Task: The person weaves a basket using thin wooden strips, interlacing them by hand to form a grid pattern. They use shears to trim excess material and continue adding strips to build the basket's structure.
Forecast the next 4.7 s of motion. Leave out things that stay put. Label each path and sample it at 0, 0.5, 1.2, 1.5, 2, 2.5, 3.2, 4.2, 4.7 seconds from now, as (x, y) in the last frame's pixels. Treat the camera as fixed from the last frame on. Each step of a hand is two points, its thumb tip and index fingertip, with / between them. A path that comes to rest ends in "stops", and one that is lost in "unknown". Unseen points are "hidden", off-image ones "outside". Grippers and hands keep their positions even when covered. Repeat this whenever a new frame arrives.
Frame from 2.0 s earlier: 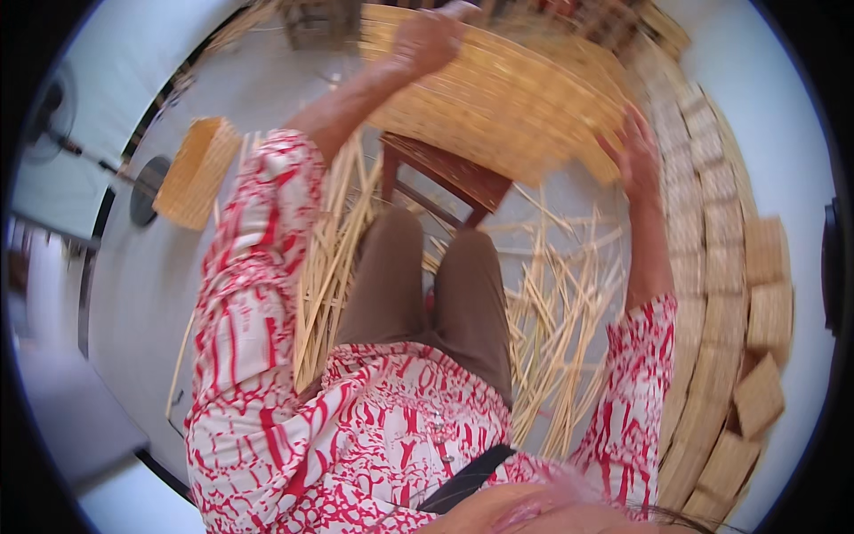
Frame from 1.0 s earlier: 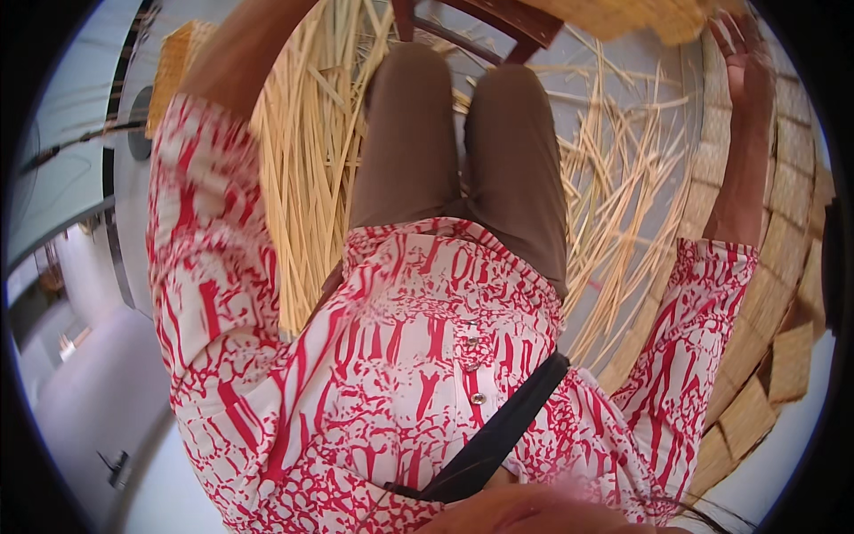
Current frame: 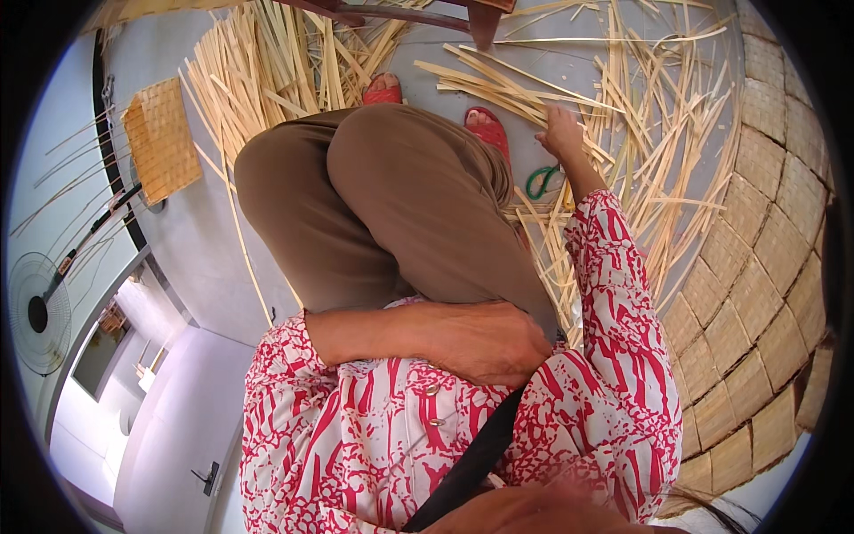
bunch of short bamboo strips: (507, 88) (500, 99) (493, 101) (502, 122) (509, 83) (520, 104) (724, 207) (426, 246) (408, 368)
pair of flat bamboo strips: hidden hidden hidden hidden hidden hidden hidden (448, 137) (465, 180)
left hand: (520, 384)/(520, 367) (499, 393)/(510, 380) (506, 393)/(516, 378) (505, 396)/(517, 383) (513, 395)/(531, 378) (515, 395)/(518, 379) (337, 203)/(346, 139) (341, 167)/(350, 143) (197, 145)/(244, 76)
right hand: (539, 135)/(551, 106) (542, 128)/(542, 123) (526, 141)/(528, 137) (531, 153)/(529, 147) (558, 111)/(553, 94) (555, 138)/(559, 135) (699, 295)/(688, 285) (525, 214)/(527, 209) (544, 190)/(539, 186)

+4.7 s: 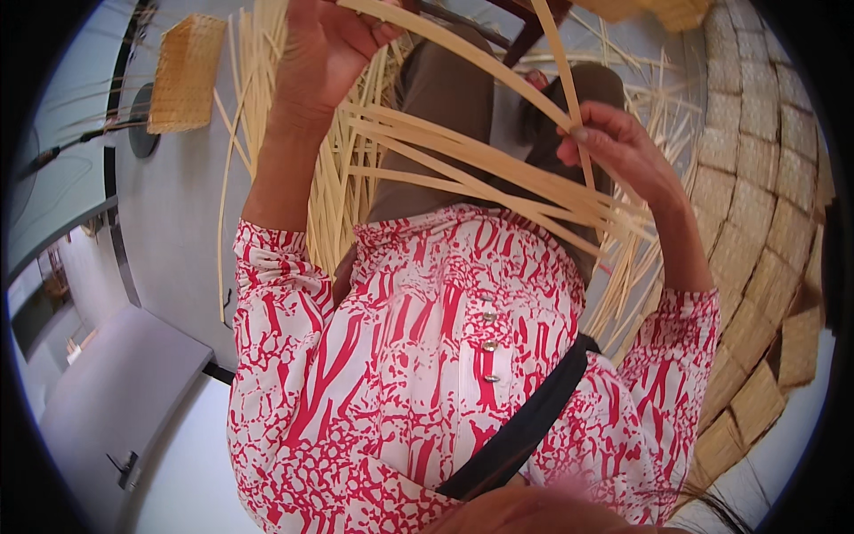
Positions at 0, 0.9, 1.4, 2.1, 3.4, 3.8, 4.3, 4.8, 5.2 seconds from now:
large unfinished woven basket: (614, 7) (614, 7) (614, 7) (614, 7) (614, 7) (614, 7) (614, 7) outside outside
pair of flat bamboo strips: (534, 91) (596, 25) (587, 13) (587, 34) (595, 84) (555, 8) (789, 129) hidden hidden
left hand: outside (539, 92)/(548, 55) outside outside outside outside unknown
right hand: (575, 125)/(563, 131) (617, 73)/(602, 70) (616, 73)/(590, 79) (610, 90)/(581, 101) (592, 68)/(561, 80) (607, 75)/(590, 81) (758, 127)/(749, 106) unknown

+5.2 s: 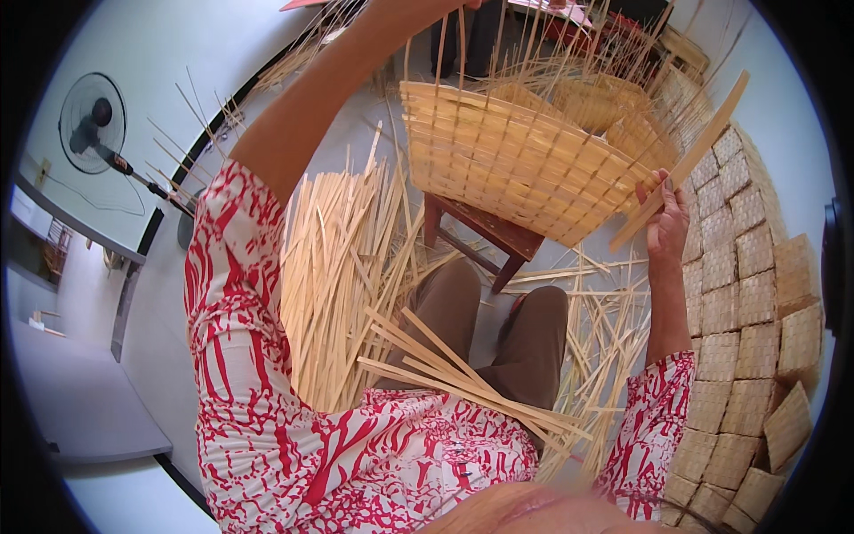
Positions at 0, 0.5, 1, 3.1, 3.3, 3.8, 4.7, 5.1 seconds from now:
large unfinished woven basket: (520, 158) (517, 157) (528, 167) (487, 145) (489, 137) (520, 147) stops
pair of flat bamboo strips: (691, 160) (684, 164) (678, 177) (534, 64) (522, 77) (553, 80) stops
left hand: outside/(491, 11) (567, 36)/(556, 23) (605, 60)/(589, 27) (593, 185)/(615, 183) (592, 192)/(614, 193) outside (386, 30)/(389, 32) (383, 28)/(384, 33)
right hand: (669, 186)/(664, 175) (671, 193)/(668, 184) (659, 186)/(656, 176) (597, 103)/(593, 104) (582, 113)/(585, 113) (584, 110)/(581, 99) (740, 198)/(738, 174) (656, 161)/(647, 148)

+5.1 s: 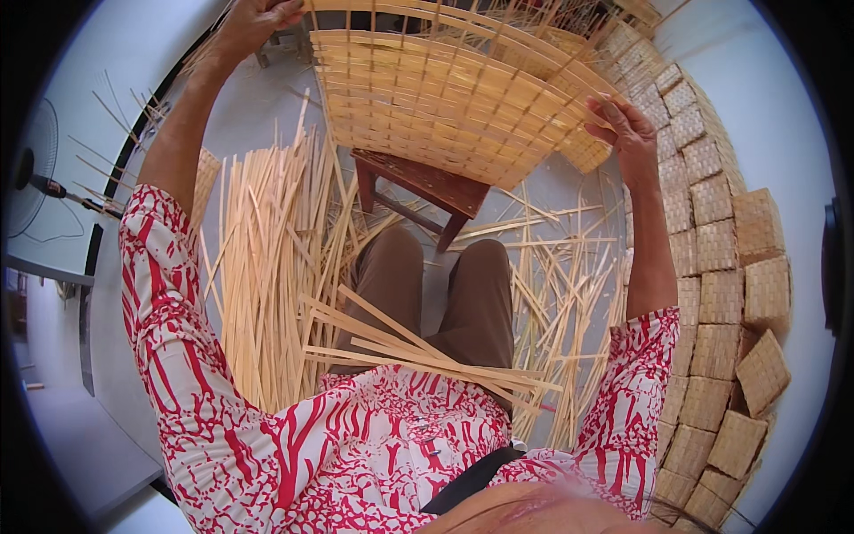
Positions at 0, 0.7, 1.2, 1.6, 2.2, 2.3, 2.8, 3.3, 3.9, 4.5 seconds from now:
large unfinished woven basket: (454, 104) (444, 105) (451, 100) (452, 104) (454, 104) (455, 103) (460, 108) (469, 114) (458, 119) (474, 122)
pair of flat bamboo strips: (480, 29) (479, 21) (484, 26) (470, 35) (477, 40) (470, 36) (501, 47) (509, 53) (487, 40) (490, 43)
left hand: outside/(296, 3) (316, 6)/(315, 11) (320, 8)/(316, 12) (316, 17)/(309, 21) (326, 22)/(322, 22) (319, 15)/(316, 15) (455, 21)/(452, 26) (442, 33)/(442, 24) (454, 39)/(458, 33) (462, 43)/(466, 43)
right hand: (611, 106)/(600, 93) (627, 113)/(615, 106) (633, 114)/(622, 100) (625, 110)/(615, 102) (620, 112)/(610, 110) (619, 112)/(608, 108) (619, 110)/(610, 99) (629, 106)/(627, 99) (511, 56)/(505, 44) (490, 18)/(486, 31)

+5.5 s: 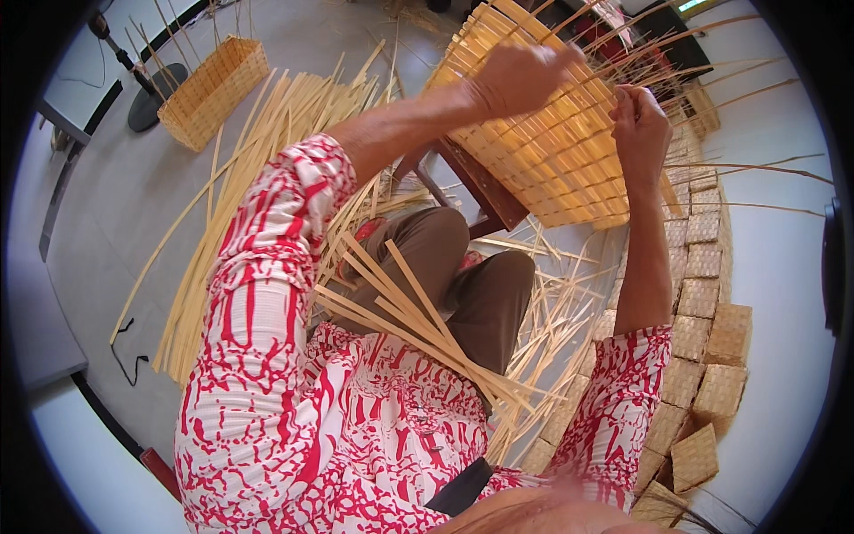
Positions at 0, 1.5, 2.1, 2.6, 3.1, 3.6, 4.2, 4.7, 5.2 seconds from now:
large unfinished woven basket: (547, 140) (562, 150) (541, 140) (536, 162) (541, 168) (542, 153) (538, 144) (531, 125) (528, 130)
pair of flat bamboo strips: (594, 83) (634, 131) hidden hidden hidden (599, 118) (596, 103) (564, 53) (558, 55)
left hand: (568, 75)/(578, 57) (622, 129)/(624, 124) (618, 116)/(613, 115) (602, 130)/(599, 130) (601, 138)/(598, 138) (575, 92)/(585, 83) (581, 103)/(589, 93) (578, 98)/(581, 94) (585, 103)/(585, 98)
right hand: (624, 93)/(621, 94) (654, 198)/(652, 185) (667, 136)/(662, 136) (657, 134)/(651, 146) (655, 140)/(651, 141) (634, 163)/(639, 148) (642, 159)/(636, 154) (637, 154)/(632, 147) (637, 152)/(637, 146)

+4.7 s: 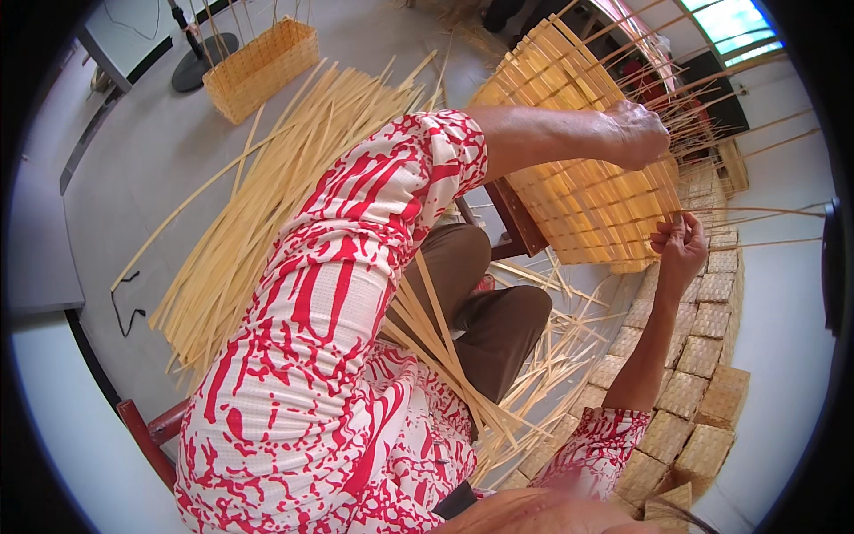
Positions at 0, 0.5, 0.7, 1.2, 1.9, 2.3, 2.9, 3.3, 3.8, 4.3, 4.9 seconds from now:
large unfinished woven basket: (587, 167) (583, 171) (581, 167) (581, 159) (578, 151) (579, 149) (577, 155) (582, 140) (577, 145) (562, 149) (574, 144)
left hand: (637, 153)/(641, 149) (643, 159)/(644, 154) (649, 161)/(649, 160) (650, 157)/(650, 156) (646, 149)/(653, 140) (641, 145)/(658, 137) (526, 26)/(514, 13) (521, 40)/(518, 41) (523, 49)/(512, 54) (483, 65)/(476, 63) (475, 84)/(468, 81)
right hand: (679, 219)/(676, 211) (680, 217)/(681, 211) (681, 217)/(681, 214) (676, 221)/(687, 210) (665, 217)/(689, 206) (664, 219)/(691, 206) (653, 258)/(658, 254) (662, 209)/(679, 194) (640, 144)/(654, 130) (611, 161)/(623, 145) (623, 179)/(647, 157)

